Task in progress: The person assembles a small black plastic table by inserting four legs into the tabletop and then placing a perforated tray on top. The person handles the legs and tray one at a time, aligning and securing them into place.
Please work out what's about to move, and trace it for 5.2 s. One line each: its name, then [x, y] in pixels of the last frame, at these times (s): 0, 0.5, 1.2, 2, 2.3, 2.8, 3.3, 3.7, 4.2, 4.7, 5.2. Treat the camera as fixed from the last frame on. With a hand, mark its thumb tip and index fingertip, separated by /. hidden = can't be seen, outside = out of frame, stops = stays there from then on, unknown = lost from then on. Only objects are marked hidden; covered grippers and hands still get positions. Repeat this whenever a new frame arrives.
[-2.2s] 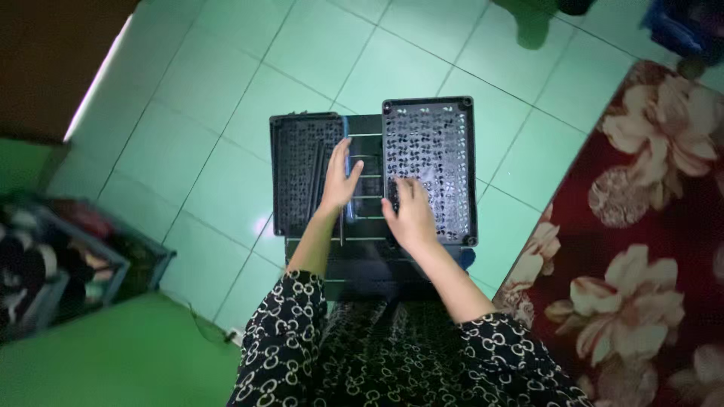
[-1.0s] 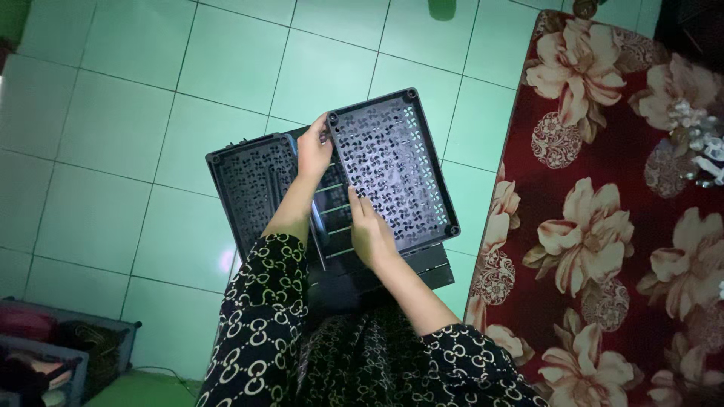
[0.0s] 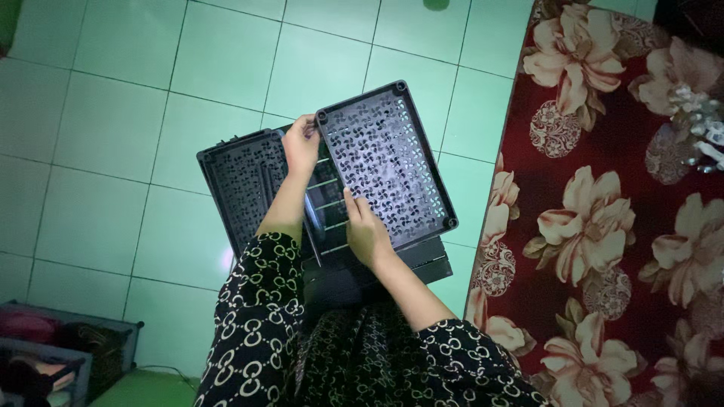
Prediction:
black perforated plastic tray: [386, 167] [384, 166] [383, 167] [380, 163] [381, 163] [378, 163] [381, 160] [365, 152] stops
left hand: [317, 128]/[317, 117] [317, 131]/[319, 117] [314, 132]/[316, 119] [314, 129]/[314, 116] [317, 131]/[316, 118] [314, 130]/[315, 117] [324, 161]/[315, 147] [351, 223]/[349, 219] [356, 231]/[364, 236] [355, 233]/[363, 234] [359, 227]/[363, 238]
right hand: [354, 222]/[348, 191] [352, 222]/[347, 191] [350, 225]/[348, 196] [354, 216]/[344, 184] [354, 218]/[345, 184] [351, 218]/[342, 185] [355, 212]/[345, 180] [429, 194]/[432, 180] [440, 203]/[427, 201] [439, 204]/[426, 202] [435, 199]/[424, 202]

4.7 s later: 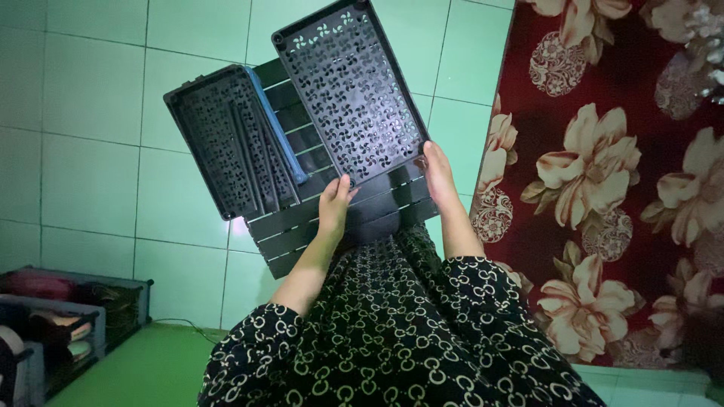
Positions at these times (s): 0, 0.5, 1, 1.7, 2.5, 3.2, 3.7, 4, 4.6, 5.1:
black perforated plastic tray: [352, 93] [350, 89] [356, 93] [359, 95] [356, 72] [357, 71] [354, 76] [351, 85] stops
left hand: [343, 178]/[352, 179] [347, 172]/[351, 182] [367, 91]/[333, 46] [359, 90]/[339, 49] [368, 148]/[364, 104] [372, 147]/[366, 105] [320, 79]/[291, 36] [266, 20]/[271, 21] [264, 18]/[276, 31] [267, 19]/[273, 31]
right hand: [430, 144]/[416, 142] [425, 139]/[414, 142] [369, 95]/[383, 63] [356, 91]/[375, 56] [373, 143]/[389, 106] [375, 144]/[387, 107] [402, 145]/[434, 120] [430, 130]/[419, 130] [424, 138]/[416, 145] [425, 131]/[417, 134]

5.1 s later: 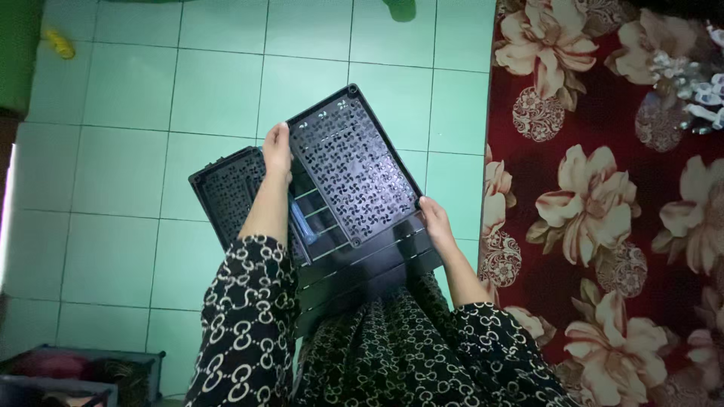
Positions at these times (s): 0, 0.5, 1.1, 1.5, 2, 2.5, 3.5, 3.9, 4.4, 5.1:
black perforated plastic tray: [353, 166] [341, 168] [345, 165] [343, 167] [339, 165] [353, 179] [359, 188] [345, 180] [331, 176] [324, 194]
left hand: [284, 124]/[288, 131] [337, 242]/[340, 240] [340, 234]/[347, 230] [338, 237]/[345, 229] [333, 233]/[327, 232] [283, 151]/[276, 150] [287, 144]/[291, 146] [298, 175]/[280, 178] [331, 242]/[329, 244] [382, 248]/[382, 245]
right hand: [423, 200]/[415, 204] [407, 200]/[398, 206] [405, 199]/[397, 208] [405, 199]/[402, 213] [402, 190]/[392, 196] [362, 96]/[355, 98] [354, 106]/[351, 117] [374, 129]/[377, 118] [376, 218]/[390, 208] [383, 199]/[388, 174]

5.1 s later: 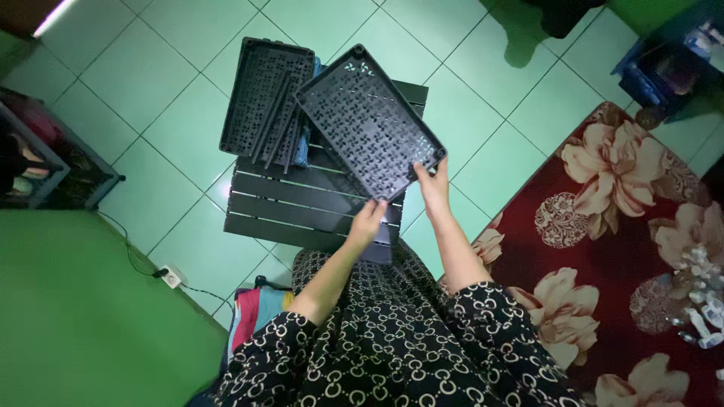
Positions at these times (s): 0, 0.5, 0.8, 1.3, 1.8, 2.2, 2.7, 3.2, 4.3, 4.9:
black perforated plastic tray: [370, 123] [372, 126] [377, 125] [380, 129] [360, 127] [361, 127] [385, 127] [389, 118] [397, 107] [398, 105]
left hand: [383, 204]/[384, 203] [304, 117]/[290, 106] [302, 100]/[293, 91] [311, 141]/[303, 134] [344, 204]/[340, 201] [385, 199]/[378, 194] [336, 185]/[332, 180] [334, 171]/[343, 171] [374, 144]/[384, 120] [378, 148]/[388, 115]
right hand: [416, 163]/[435, 146] [388, 200]/[394, 196] [391, 201]/[395, 200] [430, 186]/[429, 180] [431, 130]/[453, 107] [392, 179]/[390, 179] [405, 195]/[398, 194] [411, 187]/[402, 192] [397, 178]/[411, 123] [399, 177]/[411, 124]

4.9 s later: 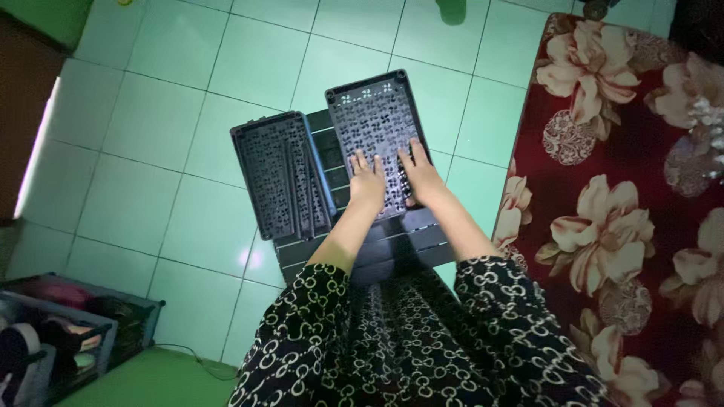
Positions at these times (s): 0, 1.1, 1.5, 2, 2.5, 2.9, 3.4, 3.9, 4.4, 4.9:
black plastic leg tube: [308, 189] [308, 189] [296, 188] [311, 173] [378, 152] [390, 152] [326, 197] [326, 197] [320, 182] [345, 225]
black plastic leg tube: [292, 189] [292, 189] [292, 189] [292, 189] [292, 189] [292, 189] [292, 189] [278, 184] [263, 169] [267, 174]
left hand: [378, 187]/[373, 153] [392, 212]/[378, 189] [309, 223]/[301, 217] [322, 217]/[312, 215] [372, 224]/[384, 215] [382, 229]/[392, 219] [371, 226]/[367, 215] [292, 225]/[284, 222] [278, 227]/[273, 209] [288, 216]/[284, 203]
right hand: [411, 204]/[399, 152] [399, 203]/[399, 177] [400, 230]/[400, 214] [389, 248]/[386, 230] [383, 179]/[374, 163] [389, 181]/[385, 162] [397, 195]/[393, 188] [335, 247]/[338, 237] [328, 221]/[330, 214] [359, 251]/[364, 241]

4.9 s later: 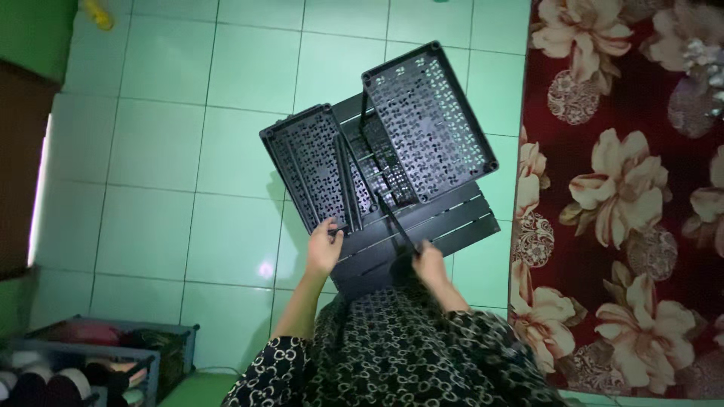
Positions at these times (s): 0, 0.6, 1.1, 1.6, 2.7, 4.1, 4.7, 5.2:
black perforated plastic tray: [429, 122] [429, 122] [429, 122] [421, 130] [423, 134] [443, 142] [466, 147] [466, 147]
black plastic leg tube: [399, 230] [492, 149] [495, 158] [590, 135] [544, 169] [543, 166] [566, 165] [566, 165]
black plastic leg tube: [345, 184] [345, 184] [345, 184] [345, 184] [345, 184] [345, 184] [351, 184] [328, 181]
left hand: [341, 232]/[333, 218] [381, 178]/[400, 166] [418, 185]/[413, 175] [470, 210]/[467, 178] [451, 204]/[458, 180] [458, 203]/[461, 181] [369, 224]/[356, 222] [366, 224]/[366, 218]
right hand: [417, 254]/[420, 243] [589, 134]/[583, 131] [577, 125]/[563, 121] [562, 137]/[563, 135] [522, 175]/[523, 171] [512, 153]/[520, 172] [651, 150]/[659, 118] [618, 220]/[637, 215]

